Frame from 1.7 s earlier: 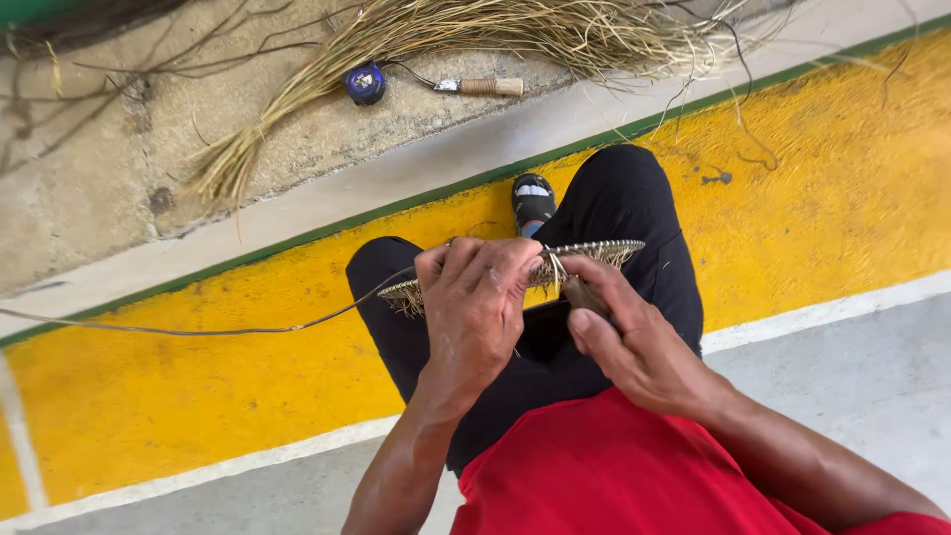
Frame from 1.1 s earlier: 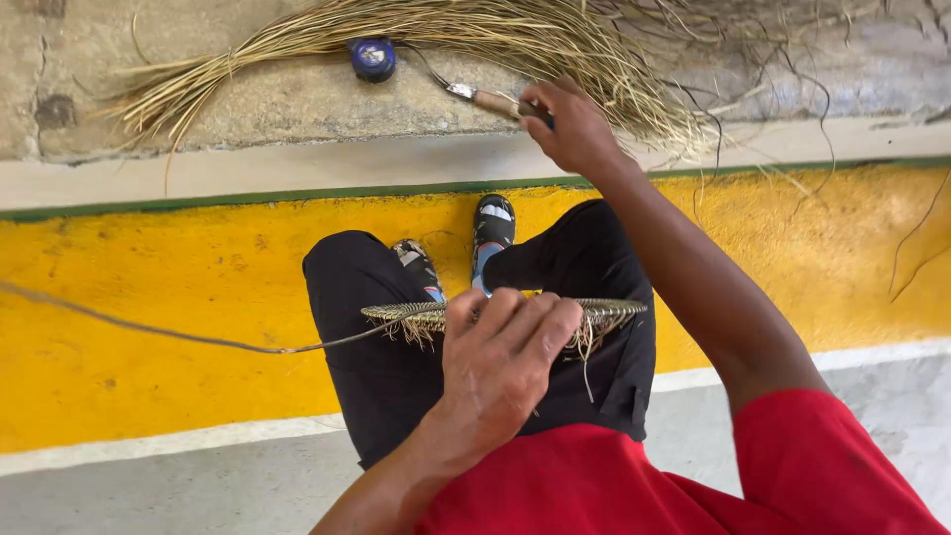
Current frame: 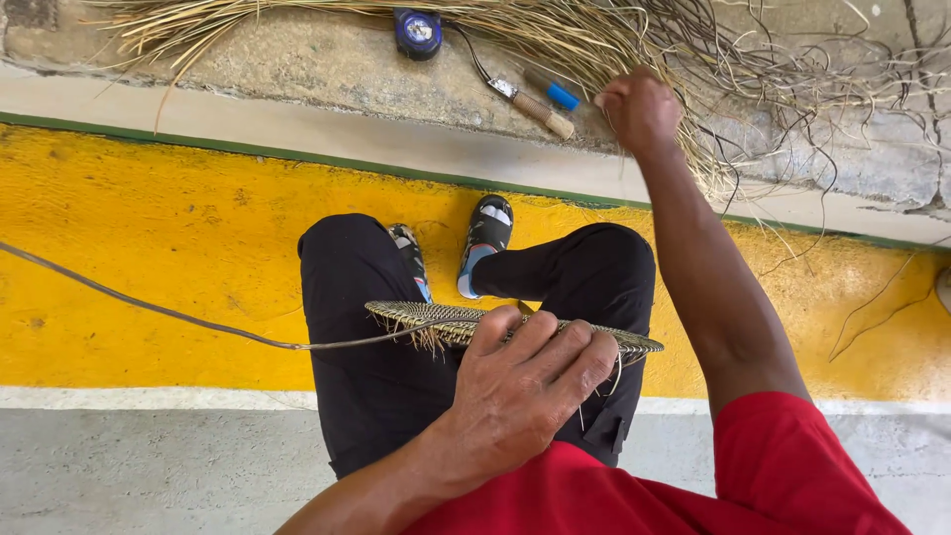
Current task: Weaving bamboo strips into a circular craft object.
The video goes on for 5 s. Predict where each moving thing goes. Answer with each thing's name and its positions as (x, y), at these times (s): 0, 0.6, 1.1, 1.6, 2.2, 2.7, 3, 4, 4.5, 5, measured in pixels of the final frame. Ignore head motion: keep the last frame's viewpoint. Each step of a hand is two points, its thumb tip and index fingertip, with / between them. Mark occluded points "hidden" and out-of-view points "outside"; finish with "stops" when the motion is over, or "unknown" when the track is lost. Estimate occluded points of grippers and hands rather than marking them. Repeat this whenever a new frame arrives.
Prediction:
round woven disc: (513, 327) (525, 341) (536, 378) (552, 406) (577, 407) (582, 393) (597, 399) (613, 421) (608, 413) (592, 402)
pale bamboo strip: hidden hidden hidden (563, 312) (768, 304) (646, 347) (662, 352) (641, 423) (644, 319) (632, 476)
long dark cane strand: (282, 345) (298, 321) (297, 342) (290, 335) (344, 381) (309, 344) (336, 388) (333, 452) (318, 431) (307, 407)
left hand: (595, 363)/(608, 338) (599, 362)/(623, 347) (624, 377)/(636, 358) (650, 380)/(625, 350) (634, 365)/(638, 329) (639, 353)/(639, 328) (642, 365)/(640, 344) (644, 418)/(631, 398) (631, 402)/(638, 385) (615, 392)/(632, 375)
right hand: (612, 91)/(607, 98) outside (873, 197)/(860, 201) (660, 351)/(656, 326) outside unknown

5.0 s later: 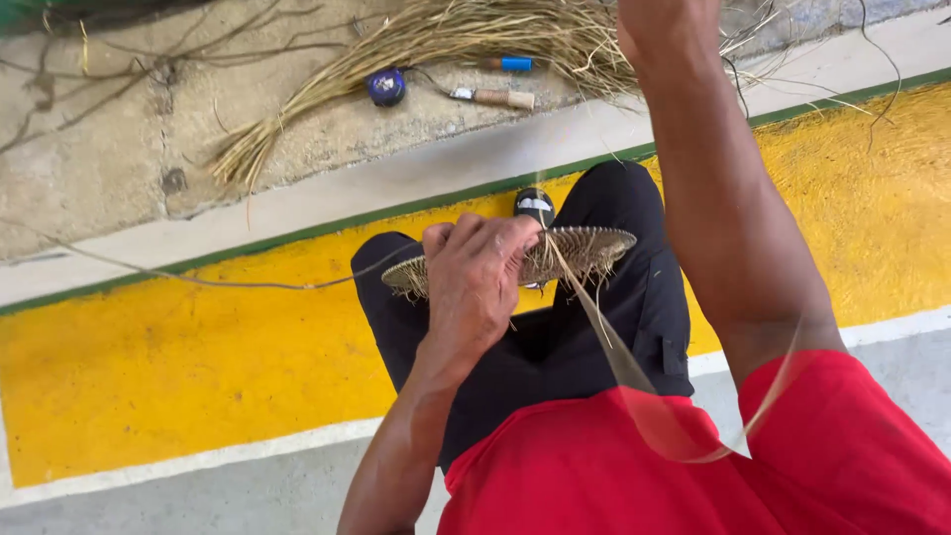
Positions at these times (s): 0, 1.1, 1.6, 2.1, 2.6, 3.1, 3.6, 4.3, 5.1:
round woven disc: (513, 259) (508, 267) (502, 262) (497, 261) (496, 261) (526, 256) (551, 250) (548, 249) (555, 257)
pale bamboo strip: (594, 320) (629, 302) (627, 294) (599, 239) (599, 250) (591, 292) (549, 256) (576, 270) (560, 255)
long dark cane strand: (282, 285) (287, 283) (281, 270) (279, 272) (280, 275) (270, 288) (275, 285) (270, 269) (298, 270)
left hand: (531, 245)/(534, 225) (538, 232)/(534, 211) (535, 225)/(534, 206) (534, 230)/(526, 203) (531, 230)/(526, 201) (514, 248)/(545, 217) (522, 243)/(547, 221) (522, 224)/(541, 206) (520, 219)/(533, 203)
right hand: outside/(561, 1) (883, 52)/(845, 83) (832, 204)/(818, 203) (558, 229)/(565, 225) (543, 236)/(546, 229) (538, 202)/(523, 195) (560, 12)/(549, 34) (526, 175)/(502, 161) (496, 128)/(533, 151)

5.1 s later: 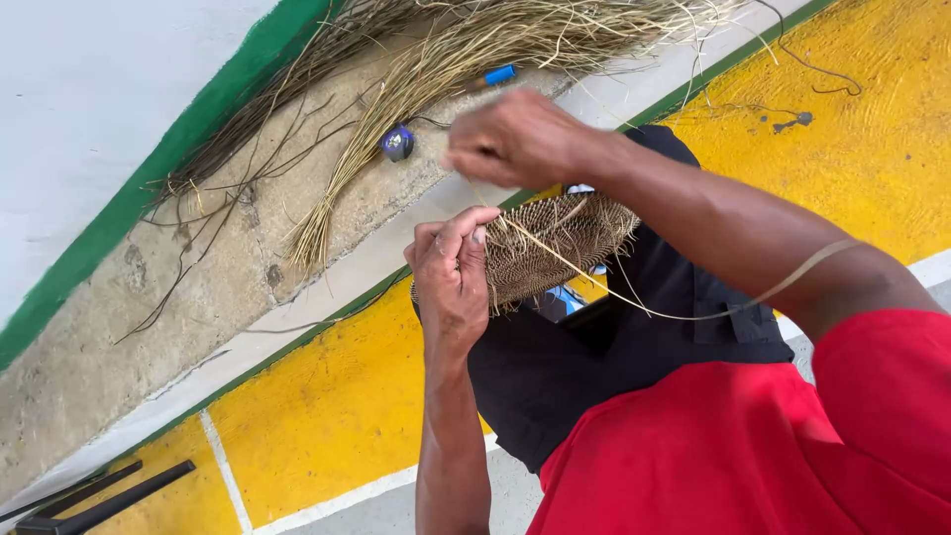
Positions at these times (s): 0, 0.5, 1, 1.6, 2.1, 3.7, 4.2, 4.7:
round woven disc: (529, 253) (526, 248) (521, 252) (510, 252) (512, 254) (519, 248) (516, 252) (510, 258)
pale bamboo strip: (542, 248) (513, 220) (486, 194) (508, 106) (555, 278) (471, 188) (478, 157) (530, 90)
left hand: (484, 230)/(492, 213) (488, 230)/(498, 210) (488, 218)/(494, 199) (483, 221)/(488, 198) (487, 228)/(492, 204) (487, 230)/(490, 213) (477, 218)/(484, 198) (485, 213)/(487, 192)
right hand: (450, 160)/(494, 165) (411, 121)/(438, 119) (459, 165)/(466, 137) (516, 211)/(512, 197) (528, 198)/(523, 195) (422, 107)/(450, 111) unknown

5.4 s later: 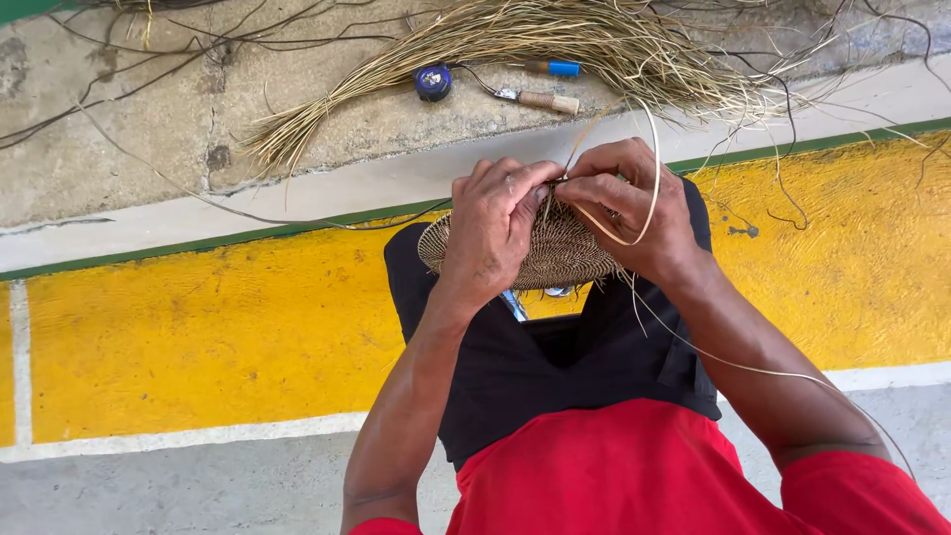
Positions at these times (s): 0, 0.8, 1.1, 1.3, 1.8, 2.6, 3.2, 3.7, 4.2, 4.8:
round woven disc: (535, 247) (545, 240) (553, 242) (563, 238) (573, 237) (563, 241) (541, 274) (535, 271) (527, 274) (527, 271)
pale bamboo strip: (651, 186) (583, 296) (587, 232) (584, 245) (603, 247) (527, 130) (604, 302) (587, 295) (581, 245) (582, 256)
long dark cane strand: (319, 224) (317, 261) (322, 266) (325, 259) (335, 247) (325, 250) (337, 344) (318, 344) (374, 409) (533, 302)
left hand: (545, 191)/(559, 167) (538, 238)/(557, 204) (543, 232)/(560, 208) (546, 233)/(561, 209) (544, 231)/(556, 210) (545, 222)/(549, 183) (504, 311)/(492, 292) (519, 317)/(495, 301) (551, 314)/(506, 313) (556, 308)/(516, 314)
right hand: (566, 204)/(565, 189) (564, 212)/(541, 202) (552, 152)/(537, 147) (528, 149)/(542, 156) (539, 180)/(538, 177) (592, 222)/(587, 204) (625, 314)/(617, 292) (603, 319)/(604, 296) (604, 312)/(606, 300) (594, 305)/(600, 292)

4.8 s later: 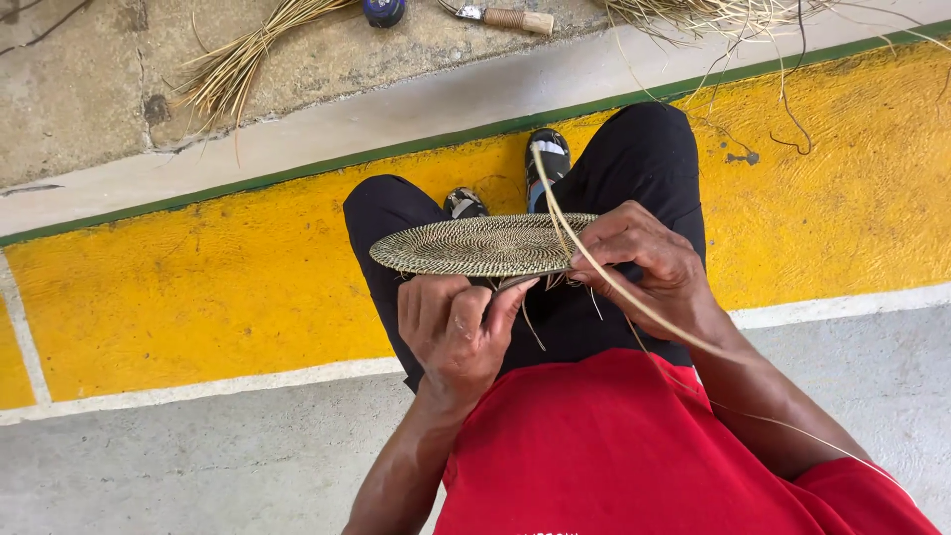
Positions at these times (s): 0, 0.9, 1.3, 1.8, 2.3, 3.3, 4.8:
round woven disc: (498, 245) (488, 249) (484, 242) (471, 232) (486, 231) (515, 224) (518, 230)
pale bamboo strip: (562, 223) (502, 182) (506, 187) (442, 131) (564, 149) (594, 311) (640, 272)
long dark cane strand: (505, 282) (501, 280) (496, 285) (457, 262) (225, 424) (525, 85) (701, 23)
left hand: (532, 286)/(485, 300) (514, 291)/(478, 283) (519, 293)/(473, 303) (457, 263)/(425, 259) (458, 278)/(411, 271) (515, 251)/(507, 237) (542, 259)/(530, 246)
right hand: (575, 279)/(582, 266) (560, 290)/(572, 269) (555, 282)/(568, 267) (526, 274)/(527, 262) (586, 236)/(592, 224) (550, 194)/(520, 158) (635, 130)/(622, 109)

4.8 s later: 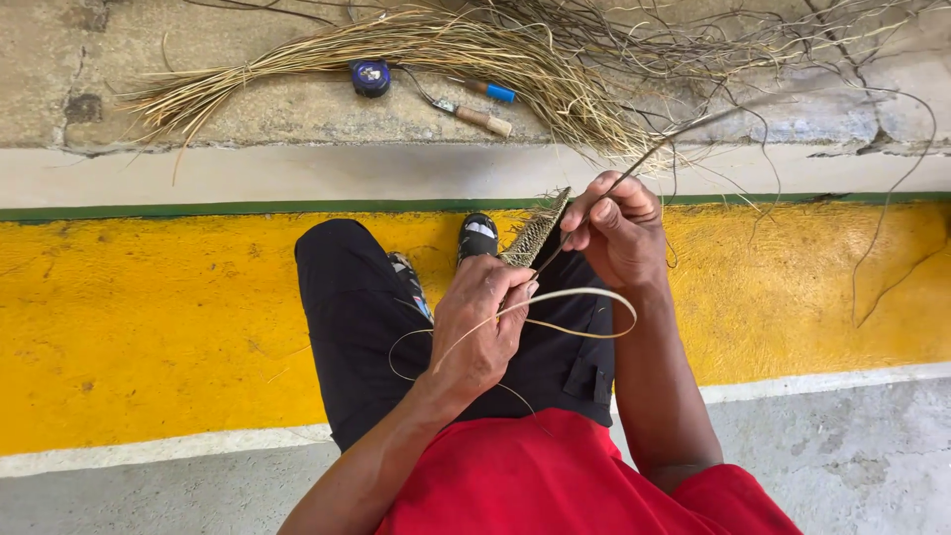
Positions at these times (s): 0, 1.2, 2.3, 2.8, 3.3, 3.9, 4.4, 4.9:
round woven disc: (517, 260) (517, 262) (528, 263) (535, 268) (551, 258) (535, 263) stops
pale bamboo strip: (617, 302) (645, 336) (634, 319) (648, 321) (651, 376) (646, 366) (627, 387) (636, 391)
long dark cane strand: (654, 149) (691, 191) (640, 174) (728, 148) (727, 172) (730, 164) (737, 164) (726, 161)
left hand: (533, 288)/(527, 274) (550, 291)/(552, 271) (558, 292)/(559, 275) (553, 312)/(554, 294) (628, 274)/(628, 261) (623, 270)/(619, 260) (608, 284)/(606, 272) (601, 285)/(600, 269)
right hand: (602, 207)/(593, 192) (599, 249)/(588, 236) (593, 239)/(574, 226) (686, 169)/(663, 177) (723, 175)/(691, 176) (673, 195)/(674, 181) (693, 200)/(677, 176) (692, 190)/(669, 179)

